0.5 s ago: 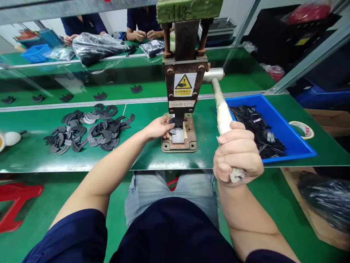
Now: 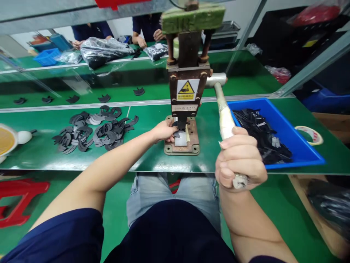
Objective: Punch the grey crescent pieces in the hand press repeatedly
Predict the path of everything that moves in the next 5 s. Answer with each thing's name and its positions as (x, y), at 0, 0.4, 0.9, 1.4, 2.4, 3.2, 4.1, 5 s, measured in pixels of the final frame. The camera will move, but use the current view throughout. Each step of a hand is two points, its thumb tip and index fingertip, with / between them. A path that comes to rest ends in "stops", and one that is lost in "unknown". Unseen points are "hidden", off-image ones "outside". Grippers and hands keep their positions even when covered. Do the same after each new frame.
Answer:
tape-wrapped press lever: (226, 122) (228, 122) (227, 121) (227, 122) (227, 122) (267, 47) (294, 44) (294, 44)
grey crescent piece: (176, 132) (178, 131) (178, 131) (178, 131) (178, 131) (176, 130) (163, 157) (154, 139)
grey crescent piece: (133, 121) (135, 118) (146, 118) (164, 128) (171, 125) (168, 128) (157, 156) (154, 137)
small black plastic strip: hidden hidden hidden hidden hidden (178, 129) (176, 154) hidden
left hand: (185, 130)/(178, 128) (141, 119)/(139, 115) (151, 123)/(146, 122) (170, 127)/(164, 125) (177, 127)/(169, 128) (176, 128)/(168, 128) (173, 150)/(162, 150) (160, 134)/(155, 138)
right hand: (224, 169)/(226, 169) (221, 166)/(225, 167) (221, 167)/(225, 166) (221, 166)/(227, 166) (224, 169)/(227, 167) (290, 97)/outside (171, 157)/(172, 153) (199, 155)/(199, 146)

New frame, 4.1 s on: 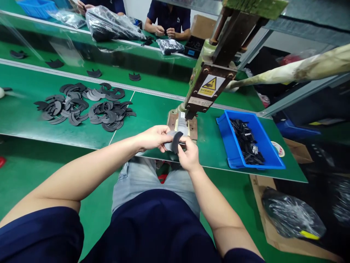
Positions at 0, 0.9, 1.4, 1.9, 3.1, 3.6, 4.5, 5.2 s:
tape-wrapped press lever: (287, 73) (287, 73) (287, 73) (287, 73) (287, 73) (287, 73) (287, 73) (303, 84)
grey crescent piece: (176, 142) (166, 126) (166, 83) stops
grey crescent piece: (170, 140) (163, 125) hidden hidden hidden hidden hidden hidden
small black plastic strip: hidden hidden hidden hidden (248, 147) (228, 147) (202, 152) (193, 123)
left hand: (181, 139)/(169, 138) (167, 123)/(160, 126) (169, 95)/(166, 99) (160, 121)/(156, 120) (158, 128)/(154, 126) (176, 144)/(175, 138) (186, 160)/(181, 159) (181, 125)/(180, 125)
right hand: (176, 145)/(176, 142) (199, 148)/(201, 140) (243, 164)/(242, 160) unknown

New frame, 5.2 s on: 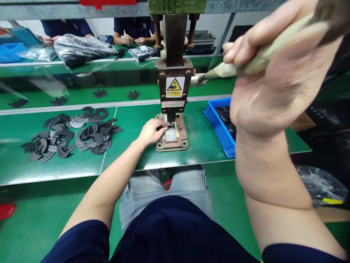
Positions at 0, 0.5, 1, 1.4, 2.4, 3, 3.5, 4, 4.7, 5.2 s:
tape-wrapped press lever: (249, 64) (211, 113) (209, 111) (209, 112) (211, 113) (209, 111) (210, 115) (207, 110) stops
grey crescent piece: hidden hidden (110, 120) (121, 116) (165, 122) (164, 126) (167, 130) (166, 126) stops
grey crescent piece: hidden hidden hidden hidden hidden hidden hidden hidden (116, 123) (153, 125)
left hand: (167, 128)/(167, 128) (165, 128)/(166, 126) (109, 122)/(106, 117) (124, 120)/(121, 117) (172, 125)/(164, 125) (171, 124)/(166, 126) (171, 124)/(168, 125) (138, 128)/(138, 127) (113, 125)/(112, 125) (158, 128)/(153, 126)

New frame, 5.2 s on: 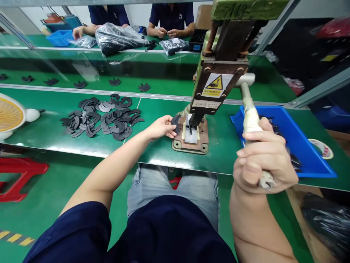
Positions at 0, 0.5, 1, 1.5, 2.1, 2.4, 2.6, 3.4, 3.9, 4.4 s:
tape-wrapped press lever: (252, 121) (252, 123) (251, 122) (319, 50) (332, 55) stops
grey crescent piece: (190, 128) (190, 128) (190, 128) (188, 127) (194, 156) (196, 157) (190, 157) (194, 160) (165, 103) (156, 87)
grey crescent piece: (176, 123) (184, 124) (183, 124) (183, 126) (187, 148) (188, 149) (184, 148) (188, 148) (165, 104) hidden
small black plastic strip: hidden hidden hidden (187, 128) (190, 158) (197, 159) (196, 161) hidden hidden hidden
left hand: (180, 127)/(174, 124) (187, 126)/(181, 125) (188, 127)/(179, 125) (189, 124)/(181, 126) (197, 149)/(185, 149) (197, 148)/(185, 150) (194, 147)/(181, 148) (192, 152)/(185, 150) (167, 103)/(164, 105) (167, 106)/(166, 105)
right hand: (249, 160)/(241, 163) (250, 162)/(242, 164) (248, 160)/(243, 165) (347, 98)/outside (188, 155)/(191, 149) (192, 155)/(194, 151) (193, 158)/(194, 152) (195, 158)/(195, 153) (274, 152)/(273, 145) (265, 157)/(268, 150)

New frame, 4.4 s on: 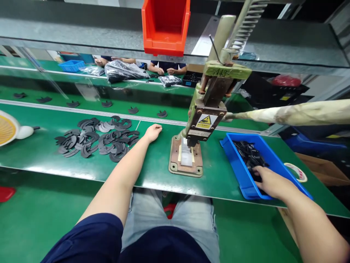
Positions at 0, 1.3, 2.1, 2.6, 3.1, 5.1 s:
tape-wrapped press lever: (282, 115) (282, 115) (282, 115) (282, 115) (282, 115) (252, 144)
small black plastic strip: hidden (260, 159) (193, 188) (183, 189) (186, 193) (185, 151)
left hand: (163, 129)/(162, 128) (136, 142)/(137, 150) (125, 153)/(128, 161) (162, 167)/(168, 159) (156, 141)/(154, 141) (180, 150)/(184, 150)
right hand: (251, 179)/(252, 172) (266, 162)/(266, 158) (198, 192)/(194, 187) (188, 192)/(183, 188) (192, 197)/(187, 194) (262, 173)/(252, 173)

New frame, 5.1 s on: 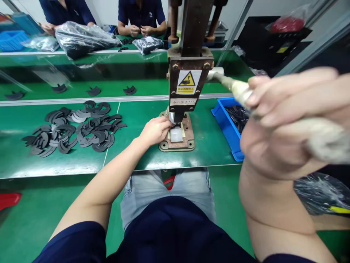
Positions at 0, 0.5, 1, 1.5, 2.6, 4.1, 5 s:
tape-wrapped press lever: (249, 96) (230, 114) (228, 115) (225, 115) (223, 115) (229, 112) (229, 112)
grey crescent piece: hidden hidden (114, 113) (143, 115) (172, 126) (168, 123) (168, 123)
left hand: (169, 126)/(173, 126) (141, 121)/(142, 117) (114, 119)/(118, 111) (146, 107)/(141, 113) (176, 125)/(174, 123) (103, 128)/(106, 120) (107, 122)/(112, 115)
right hand: (264, 132)/(247, 136) (223, 153)/(223, 152) (224, 151)/(221, 152) (225, 153)/(223, 153) (221, 148)/(223, 154) (222, 154)/(228, 150) (221, 150)/(228, 150)

